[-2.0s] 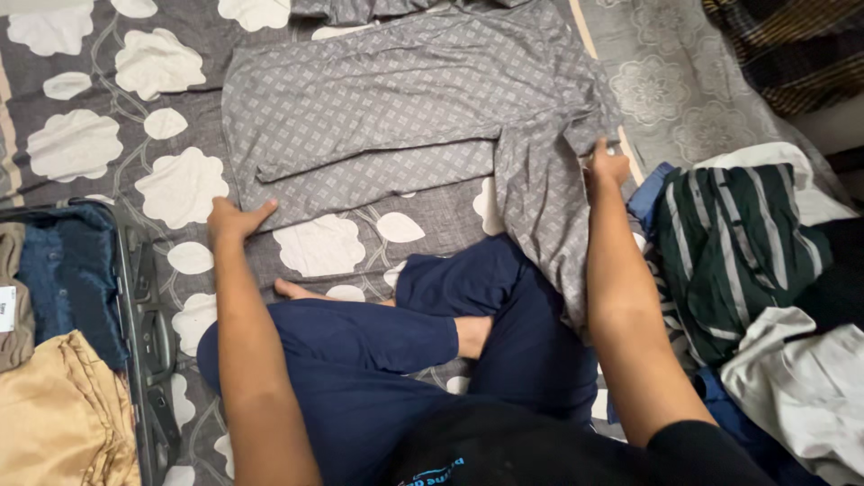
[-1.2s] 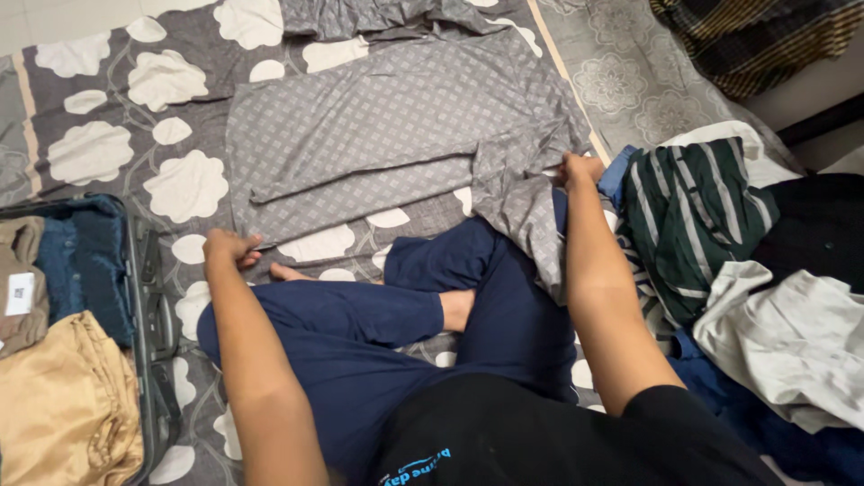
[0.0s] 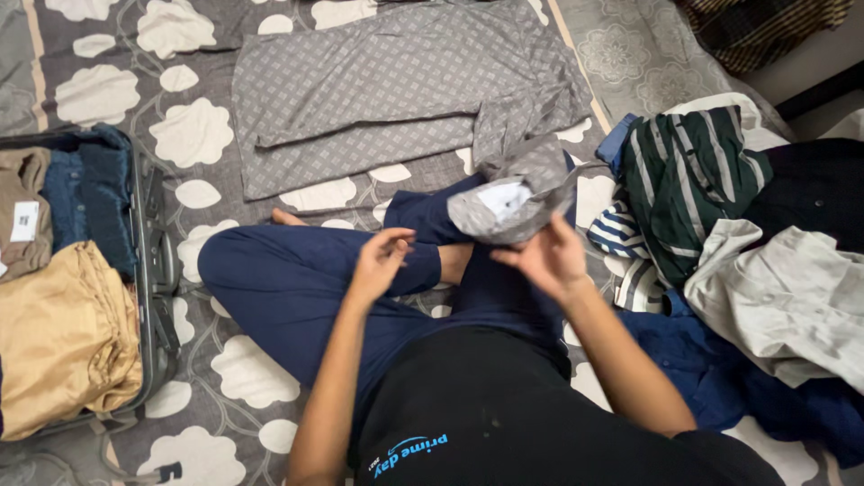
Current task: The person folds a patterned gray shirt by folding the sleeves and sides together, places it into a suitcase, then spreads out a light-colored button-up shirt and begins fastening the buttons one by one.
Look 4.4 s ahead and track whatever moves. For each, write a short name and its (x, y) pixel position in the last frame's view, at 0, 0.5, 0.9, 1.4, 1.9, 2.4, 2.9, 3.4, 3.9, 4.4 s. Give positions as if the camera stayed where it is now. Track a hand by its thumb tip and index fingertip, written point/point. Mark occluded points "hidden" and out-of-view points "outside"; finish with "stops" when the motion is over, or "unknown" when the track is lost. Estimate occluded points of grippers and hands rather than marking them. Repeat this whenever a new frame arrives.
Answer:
gray patterned shirt: (425, 88) (425, 98) (435, 114) (429, 118) (423, 119) (424, 126) stops
left hand: (408, 243)/(408, 235) (429, 277)/(429, 249) (412, 269)/(408, 256) (389, 253)/(383, 247) (413, 250)/(405, 242) (426, 270)/(434, 261) (441, 276)/(436, 270) (431, 243)/(427, 238) (436, 256)/(436, 249) (433, 248)/(431, 242)
right hand: (555, 208)/(514, 200) (476, 261)/(463, 260) (465, 230)/(472, 202) (457, 256)/(452, 242) (448, 257)/(442, 250) (448, 260)/(442, 246) (450, 257)/(448, 251) stops

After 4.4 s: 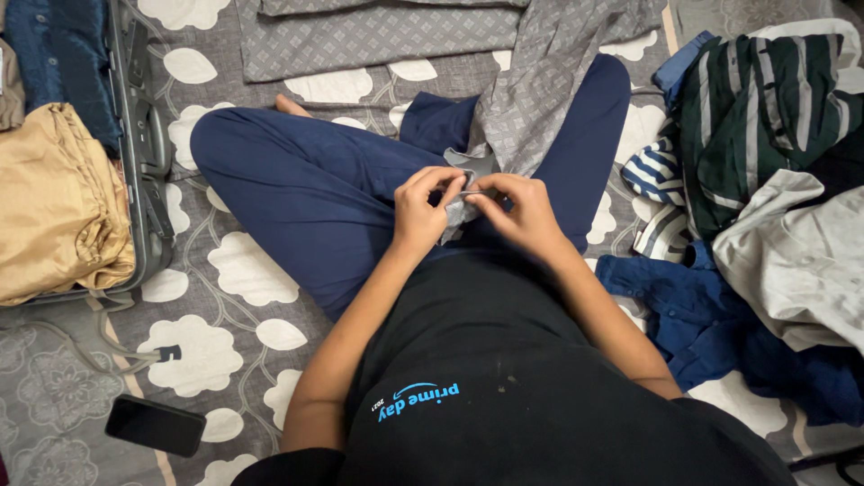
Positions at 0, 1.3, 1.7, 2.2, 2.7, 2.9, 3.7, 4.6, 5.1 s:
left hand: (458, 178)/(456, 170) (456, 193)/(467, 191) (461, 194)/(466, 191) (458, 193)/(461, 190) (454, 190)/(456, 184) (456, 189)/(456, 180) (458, 191)/(459, 181) (456, 195)/(459, 186) (453, 189)/(455, 174)

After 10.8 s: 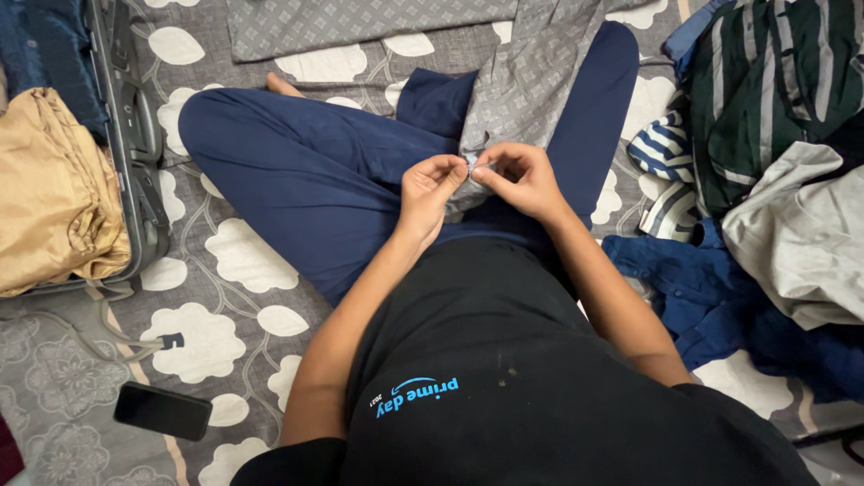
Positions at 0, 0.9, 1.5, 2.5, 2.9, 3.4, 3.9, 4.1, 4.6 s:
gray patterned shirt: (478, 11) (485, 8) outside outside outside outside outside outside outside
left hand: (462, 170)/(463, 164) (467, 168)/(467, 155) (454, 180)/(459, 134) (329, 7)/outside (320, 0)/outside outside/(289, 7) outside outside (326, 34)/outside
right hand: (477, 174)/(480, 169) (485, 167)/(491, 148) (485, 151)/(485, 132) outside outside outside outside (563, 9)/(562, 0) (563, 16)/(559, 0)

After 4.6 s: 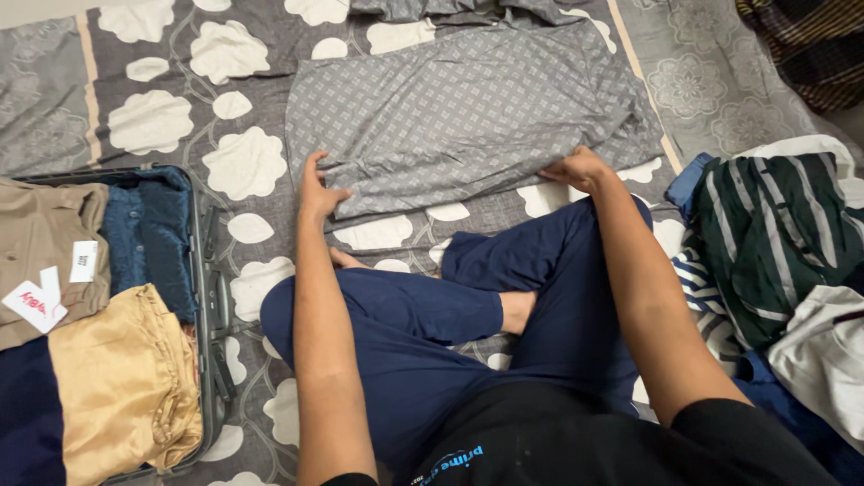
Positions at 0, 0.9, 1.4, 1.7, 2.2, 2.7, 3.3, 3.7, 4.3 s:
gray patterned shirt: (470, 115) (471, 112) (471, 119) (462, 125) (467, 124) (466, 138) (458, 143) (455, 164) (440, 190)
left hand: (352, 199)/(327, 157) (342, 181)/(323, 176) (326, 196)/(311, 185) (321, 217)/(285, 202) (315, 225)/(303, 229) (314, 237)/(290, 238) (307, 244)/(278, 229) (316, 211)/(300, 201) (297, 163)/(274, 144)
right hand: (548, 168)/(542, 157) (545, 163)/(541, 157) (563, 167)/(570, 159) (619, 149)/(625, 148) (620, 152)/(626, 148) (629, 147)/(637, 154) (642, 137)/(688, 123) (578, 130)/(585, 121) (569, 109)/(572, 93)

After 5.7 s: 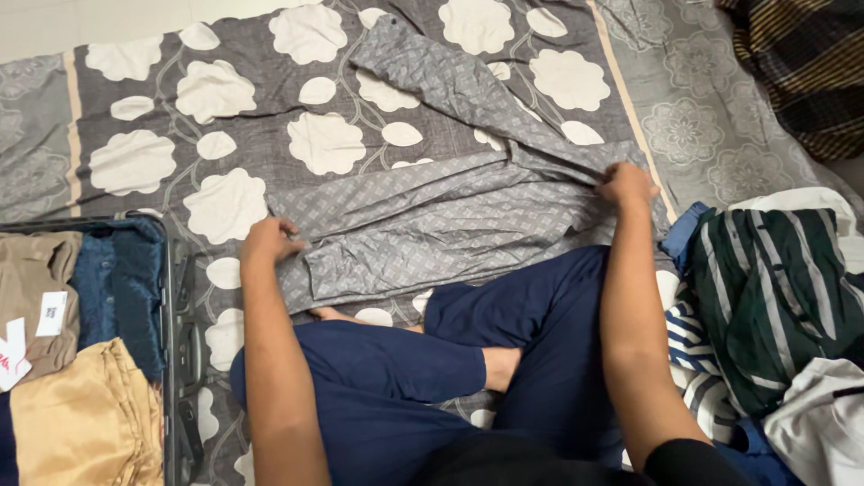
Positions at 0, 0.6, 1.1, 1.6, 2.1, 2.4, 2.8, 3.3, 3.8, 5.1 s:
gray patterned shirt: (466, 216) (467, 219) (455, 217) (454, 219) (451, 218) (452, 220) (464, 227) (463, 208) (456, 210) (433, 206)
left hand: (301, 248)/(290, 234) (369, 230)/(366, 211) (359, 229)/(368, 222) (360, 235)/(366, 225) (360, 234)/(365, 225) (379, 192)/(372, 191) (438, 148)/(424, 106) (335, 94)/(347, 79) (327, 247)/(344, 232) (322, 240)/(318, 219)
right hand: (598, 190)/(606, 174) (560, 170)/(584, 155) (525, 177)/(523, 166) (520, 177)/(519, 170) (499, 172)/(504, 148) (505, 155)/(510, 135) (525, 146)/(518, 137) (537, 144)/(521, 133) (525, 201)/(517, 193) (478, 169)/(484, 156)

